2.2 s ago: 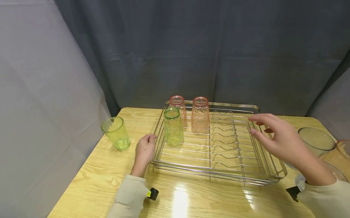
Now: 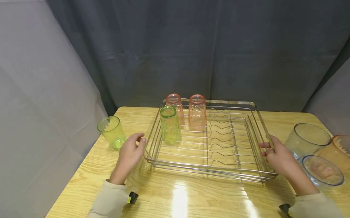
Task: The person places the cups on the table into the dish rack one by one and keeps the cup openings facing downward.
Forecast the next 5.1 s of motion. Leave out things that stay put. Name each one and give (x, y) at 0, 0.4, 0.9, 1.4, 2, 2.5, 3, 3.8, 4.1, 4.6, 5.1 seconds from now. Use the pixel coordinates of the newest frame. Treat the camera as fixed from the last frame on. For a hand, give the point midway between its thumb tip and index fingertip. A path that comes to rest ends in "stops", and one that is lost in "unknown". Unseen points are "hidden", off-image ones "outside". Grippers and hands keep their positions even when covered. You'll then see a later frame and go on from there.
green translucent cup: (113, 133) (113, 133) (113, 133) (116, 134) (116, 134) (116, 134) (117, 134) (117, 129) (119, 129) (129, 134) (152, 142)
left hand: (151, 135) (129, 122) (118, 113) (122, 115) (127, 118) (127, 119) (122, 119) (114, 113) (114, 114) (121, 120) (142, 129)

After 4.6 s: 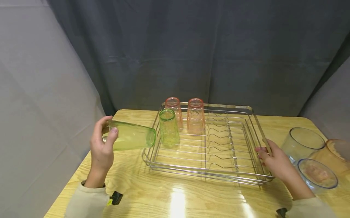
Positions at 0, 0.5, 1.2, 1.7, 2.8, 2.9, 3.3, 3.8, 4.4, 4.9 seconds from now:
green translucent cup: (129, 136) (151, 143) (172, 149) (184, 150) (196, 155) (196, 155) (203, 154) (212, 148) (209, 131) (206, 127)
left hand: (121, 123) (141, 132) (162, 137) (172, 136) (179, 141) (180, 141) (167, 133) (155, 131) (157, 138) (158, 139)
right hand: (265, 142) (263, 141) (264, 140) (241, 141) (217, 154) (217, 154) (223, 153) (232, 146) (226, 128) (218, 121)

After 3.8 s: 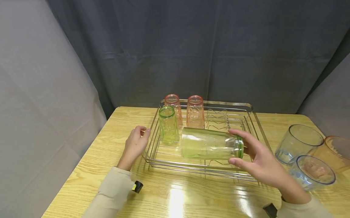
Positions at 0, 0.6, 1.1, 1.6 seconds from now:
green translucent cup: (212, 145) (209, 128) (206, 124) hidden
left hand: (154, 128) (157, 136) (157, 136) unknown
right hand: (232, 143) (226, 125) (218, 118) unknown

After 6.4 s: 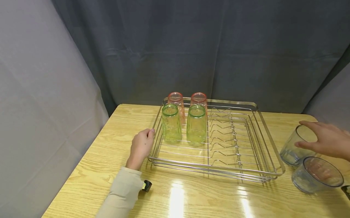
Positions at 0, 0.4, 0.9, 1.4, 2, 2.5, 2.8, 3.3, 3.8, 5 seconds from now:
blue translucent cup: (300, 145) (300, 145) (301, 136) (305, 129) (302, 125) (275, 128) (253, 131) (230, 138) (221, 140) (213, 138)
left hand: (161, 131) (161, 131) (160, 131) (161, 130) (161, 130) (160, 130) (160, 130) (161, 131) (159, 132) (196, 137)
right hand: (301, 132) (298, 134) (300, 125) (309, 115) (315, 110) (287, 118) (271, 123) (248, 129) (239, 130) (234, 129)

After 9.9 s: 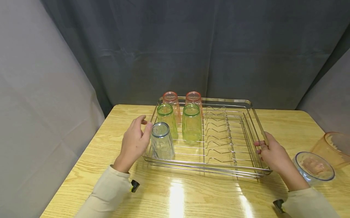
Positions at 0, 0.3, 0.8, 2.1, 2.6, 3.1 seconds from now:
left hand: (156, 120) (153, 125) (154, 129) stops
right hand: (265, 135) (265, 135) (263, 135) (314, 118) unknown

